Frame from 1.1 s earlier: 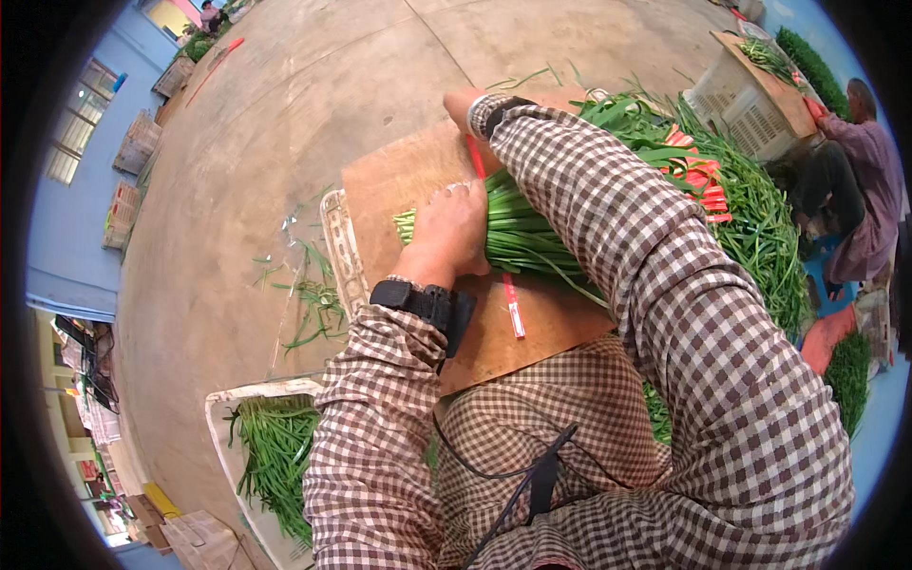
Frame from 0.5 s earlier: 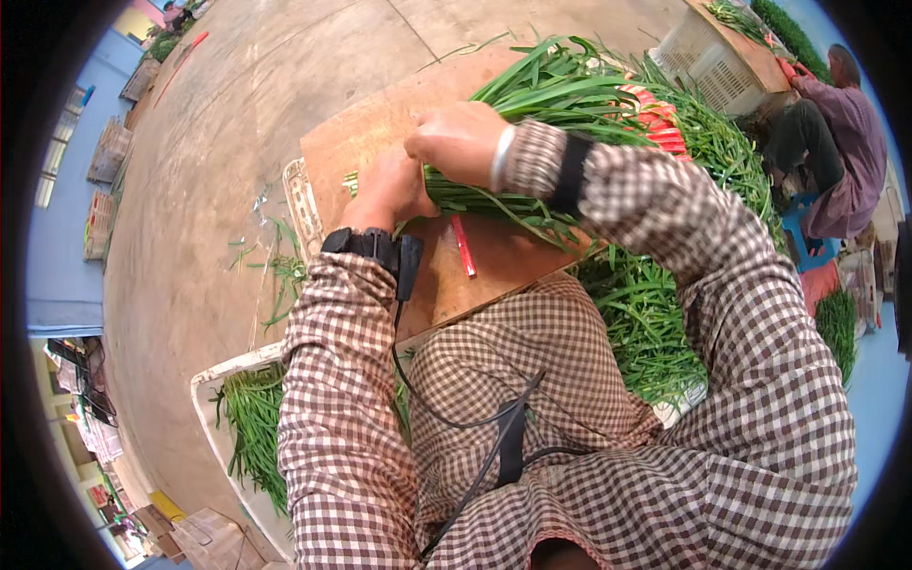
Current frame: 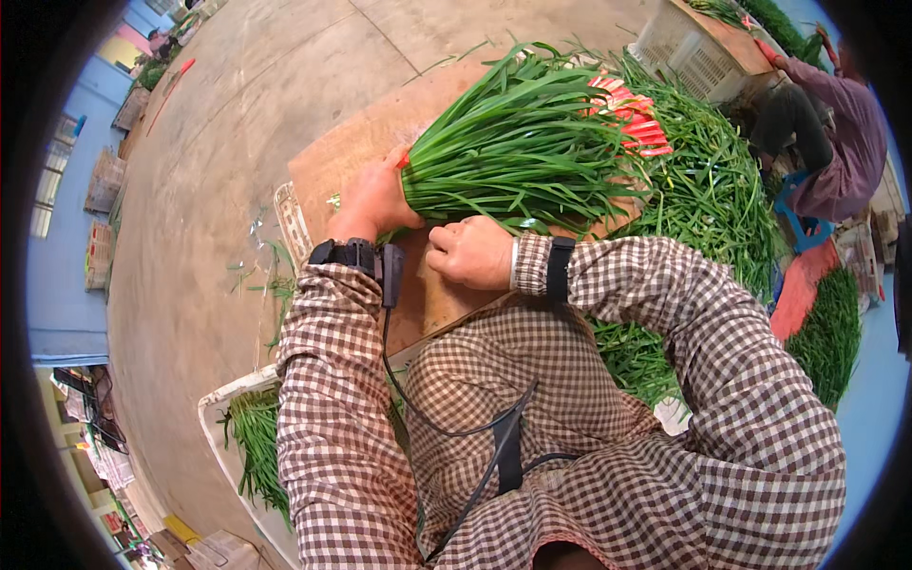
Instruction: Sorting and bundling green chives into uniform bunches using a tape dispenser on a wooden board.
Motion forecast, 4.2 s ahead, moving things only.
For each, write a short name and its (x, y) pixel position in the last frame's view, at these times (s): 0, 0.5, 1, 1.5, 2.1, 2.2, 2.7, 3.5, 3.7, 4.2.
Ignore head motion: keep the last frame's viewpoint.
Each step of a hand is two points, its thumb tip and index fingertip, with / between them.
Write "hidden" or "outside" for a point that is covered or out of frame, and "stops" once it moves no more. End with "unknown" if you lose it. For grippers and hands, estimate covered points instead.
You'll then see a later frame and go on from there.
bunch of green chives: (492, 150) (495, 151) (502, 154) (501, 153) (507, 159) (510, 159) (507, 154) (506, 157) (503, 159) (501, 163)
red tie strip: (403, 161) (412, 194) (417, 199) (417, 200) (415, 204) (418, 206) (413, 207) hidden hidden hidden
left hand: (422, 210)/(415, 152) (428, 241)/(416, 190) (421, 234)/(423, 183) (399, 193)/(416, 191) (416, 201)/(420, 194) (415, 199)/(417, 195) (403, 188)/(401, 190) (405, 190)/(407, 187) (399, 189)/(403, 183) (418, 204)/(411, 205)
right hand: (445, 264)/(447, 254) (422, 222)/(421, 215) (422, 207)/(413, 199) (424, 199)/(423, 196) (423, 197)/(425, 200) (423, 196)/(427, 201) (423, 207)/(429, 194) (415, 209)/(415, 199) (416, 209)/(419, 200) (421, 231)/(420, 224)

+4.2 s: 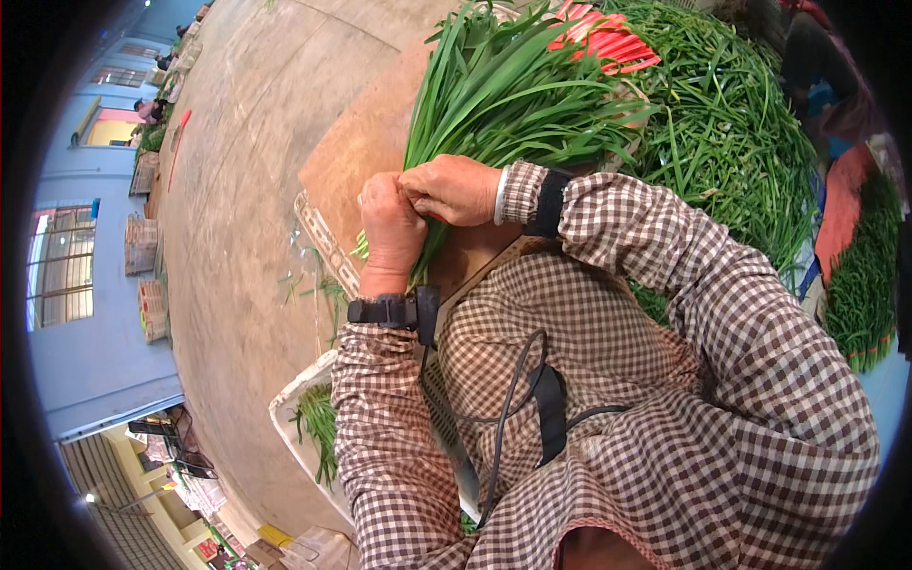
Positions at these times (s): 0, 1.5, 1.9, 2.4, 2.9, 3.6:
bunch of green chives: (477, 121) (474, 124) (479, 119) (482, 98) (474, 128) (477, 132)
red tie strip: hidden (419, 207) (431, 213) (465, 222) (458, 230) (430, 205)
left hand: (409, 184)/(404, 186) (401, 200)/(400, 203) (421, 221)/(420, 217) (463, 225)/(447, 216) (442, 216)/(436, 208) (414, 199)/(410, 185)
right hand: (415, 208)/(413, 202) (422, 198)/(425, 187) (414, 194)/(420, 184) (403, 196)/(399, 186) (443, 210)/(431, 197) (446, 207)/(441, 191)

